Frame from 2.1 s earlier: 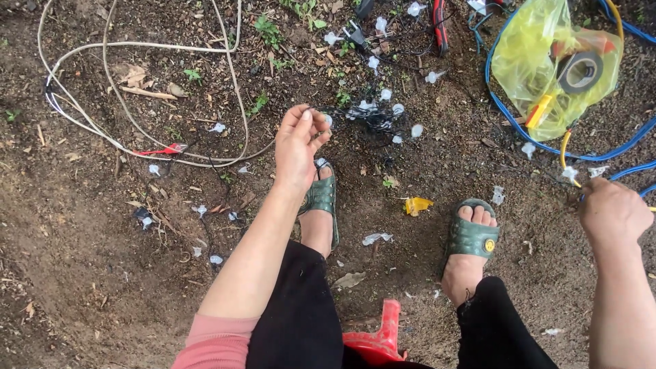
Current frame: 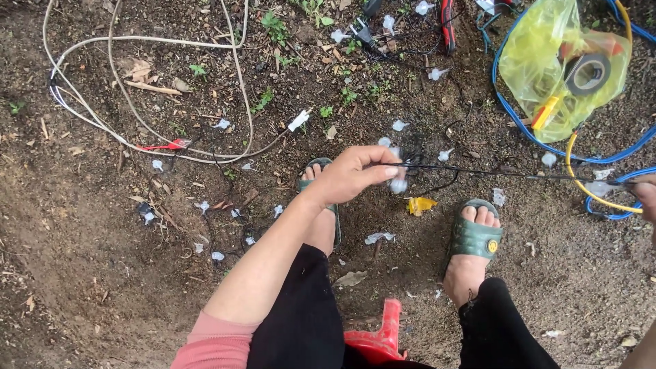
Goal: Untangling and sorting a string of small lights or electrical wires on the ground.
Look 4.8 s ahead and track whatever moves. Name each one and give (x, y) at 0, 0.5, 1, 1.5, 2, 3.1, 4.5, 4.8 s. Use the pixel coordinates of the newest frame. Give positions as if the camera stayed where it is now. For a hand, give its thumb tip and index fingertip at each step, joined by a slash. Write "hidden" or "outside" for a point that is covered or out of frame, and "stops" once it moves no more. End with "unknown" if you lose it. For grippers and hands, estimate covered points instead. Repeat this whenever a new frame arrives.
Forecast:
black wire string lights with white bulbs: (408, 169) (386, 170) (387, 173) (399, 178) (411, 177) (439, 173) (442, 162) (443, 157)
left hand: (397, 169)/(398, 177) (377, 185)/(383, 141) (381, 171)/(387, 169) (386, 173)/(397, 160) (375, 181)/(376, 179) (441, 198)/(439, 179) (415, 168)/(423, 166) (421, 165)/(428, 162)

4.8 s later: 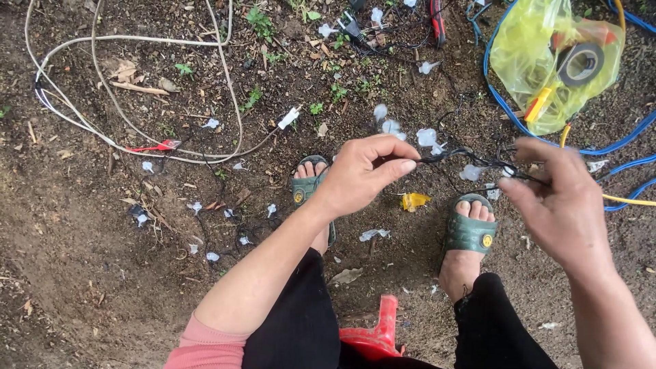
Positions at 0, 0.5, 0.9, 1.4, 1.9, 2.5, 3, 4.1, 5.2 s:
black wire string lights with white bulbs: (436, 154) (431, 177) (441, 161) (475, 169) (465, 152) (435, 143) (437, 147) (420, 152) (446, 168)
left hand: (413, 163)/(419, 160) (418, 176)/(419, 168) (403, 149)/(410, 144) (424, 205)/(435, 174) (398, 168)/(402, 173) (398, 169)/(403, 170) (400, 177)/(406, 176) (396, 180)/(404, 189) (356, 163)/(361, 167)
right hand: (503, 182)/(513, 154) (450, 187)/(461, 184) (476, 203)/(483, 210) (562, 206)/(556, 196) (630, 175)/(633, 153) (450, 183)/(456, 162) (466, 194)/(450, 194) (421, 176)/(418, 149) (477, 171)/(472, 169)

